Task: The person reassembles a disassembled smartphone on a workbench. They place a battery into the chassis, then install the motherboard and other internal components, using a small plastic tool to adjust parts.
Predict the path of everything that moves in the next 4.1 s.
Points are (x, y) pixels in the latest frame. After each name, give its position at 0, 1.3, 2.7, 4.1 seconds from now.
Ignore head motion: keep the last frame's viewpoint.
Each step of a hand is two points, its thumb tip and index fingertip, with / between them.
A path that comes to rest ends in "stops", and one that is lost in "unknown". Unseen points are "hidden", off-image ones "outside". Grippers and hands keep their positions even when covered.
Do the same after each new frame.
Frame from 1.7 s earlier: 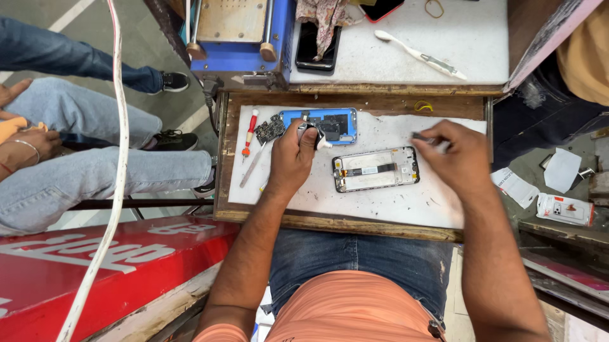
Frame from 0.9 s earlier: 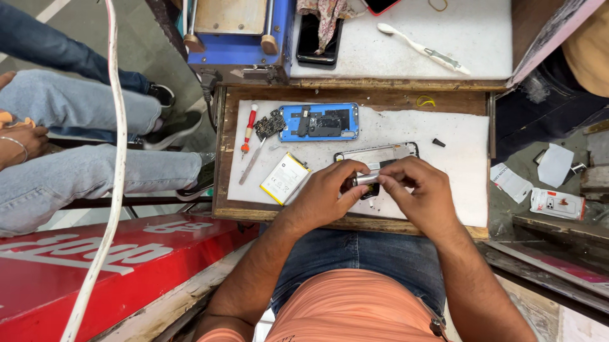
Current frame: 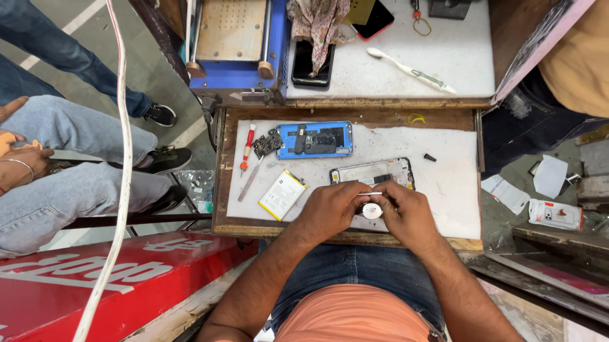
small silver glue tube: (371, 202) (378, 210) (364, 188) (350, 200)
left hand: (368, 200)/(365, 191) (372, 200)/(373, 200) (362, 190)/(357, 185) (355, 205)/(355, 180)
right hand: (374, 198)/(374, 194) (380, 198)/(381, 203) (385, 177)/(389, 176) (371, 209)/(371, 198)

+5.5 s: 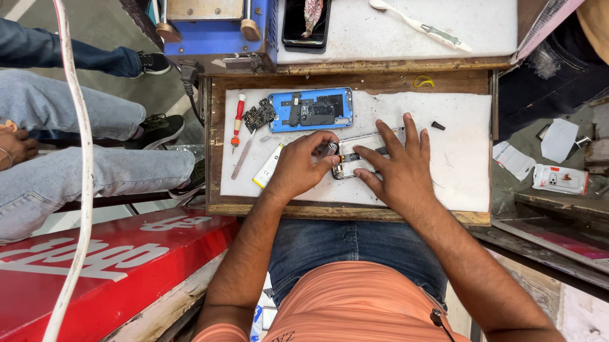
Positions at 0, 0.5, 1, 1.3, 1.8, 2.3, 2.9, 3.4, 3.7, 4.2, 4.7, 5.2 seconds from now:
phone display frame with flex cable: (371, 155) (371, 155) (371, 155) (371, 155) (371, 155) (376, 152) (397, 145) (407, 155) stops
small silver glue tube: (328, 150) (330, 149) (319, 158) (324, 154) (315, 151) stops
left hand: (339, 161)/(335, 142) (341, 158)/(336, 139) (328, 162)/(321, 140) (334, 158)/(330, 138) (316, 157)/(311, 134) (372, 158)/(370, 127) (381, 141)/(383, 137) (388, 156)/(398, 154) (386, 153)/(386, 139) (385, 159)/(384, 138) (385, 159)/(386, 151) (387, 150)/(381, 155)
right hand: (356, 176)/(358, 153) (356, 175)/(357, 151) (355, 176)/(356, 152) (354, 175)/(353, 150) (356, 175)/(354, 149) (363, 176)/(377, 133) (420, 149)/(421, 114) (434, 136)/(395, 122) (437, 142)/(392, 127) (439, 143)/(391, 131) stops

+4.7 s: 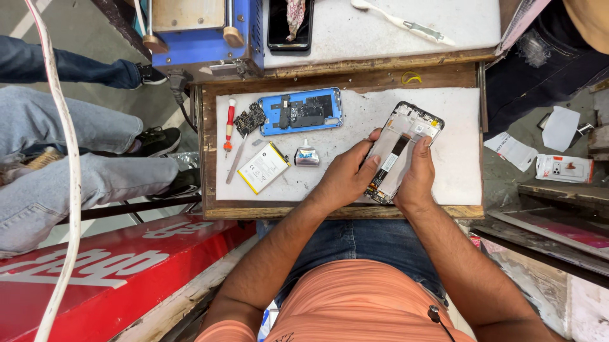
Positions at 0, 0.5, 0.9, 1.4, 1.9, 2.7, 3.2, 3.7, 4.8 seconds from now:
left hand: (379, 156)/(380, 148) (382, 148)/(376, 153) (382, 146)/(375, 155) (379, 155)/(376, 153) (383, 143)/(380, 142) (378, 158)/(378, 154) (379, 166)/(385, 144) (380, 158)/(379, 149) (382, 151)/(373, 156)

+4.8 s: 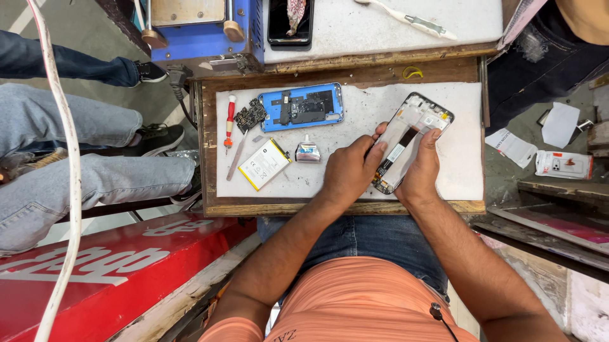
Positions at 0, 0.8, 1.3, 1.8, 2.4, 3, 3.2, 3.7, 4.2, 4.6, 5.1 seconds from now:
phone display frame with flex cable: (408, 143) (407, 142) (402, 143) (392, 150) (394, 149) (393, 149) (392, 149) (392, 149) (387, 152) (390, 149) (393, 149)
left hand: (383, 147)/(374, 152) (377, 161)/(376, 144) (357, 169)/(359, 147) (385, 133)/(372, 133) (384, 138)/(378, 132) (380, 145)/(377, 129) (386, 128)/(372, 133) (382, 138)/(375, 135) (370, 154)/(372, 128) (387, 132)/(373, 130) (380, 131)/(375, 130)
right hand: (444, 131)/(393, 121) (442, 128)/(394, 120) (443, 129)/(389, 123) (418, 133)/(385, 123) (418, 131)/(384, 124) (421, 129)/(382, 125) (418, 130)/(387, 120) (419, 131)/(383, 125) (415, 133)/(381, 126) (417, 130)/(387, 122) (417, 132)/(389, 121)

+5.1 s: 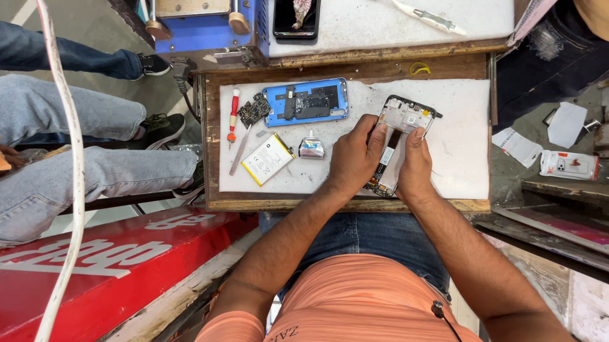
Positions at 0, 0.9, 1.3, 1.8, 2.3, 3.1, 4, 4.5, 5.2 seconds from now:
phone display frame with flex cable: (397, 146) (396, 147) (394, 148) (394, 148) (399, 146) (408, 143) (367, 129) stops
left hand: (385, 128)/(379, 127) (380, 139)/(377, 131) (379, 144)/(379, 131) (379, 143)/(378, 131) (382, 163)/(381, 122) (373, 163)/(367, 120) (368, 148)/(360, 137) (370, 149)/(361, 140) (372, 150)/(361, 143)
right hand: (422, 129)/(394, 117) (424, 128)/(393, 120) (425, 128)/(390, 123) (425, 127)/(391, 121) (431, 123)/(386, 122) (453, 139)/(392, 123) (381, 153)/(384, 120) (379, 153)/(382, 122) (379, 148)/(381, 120)

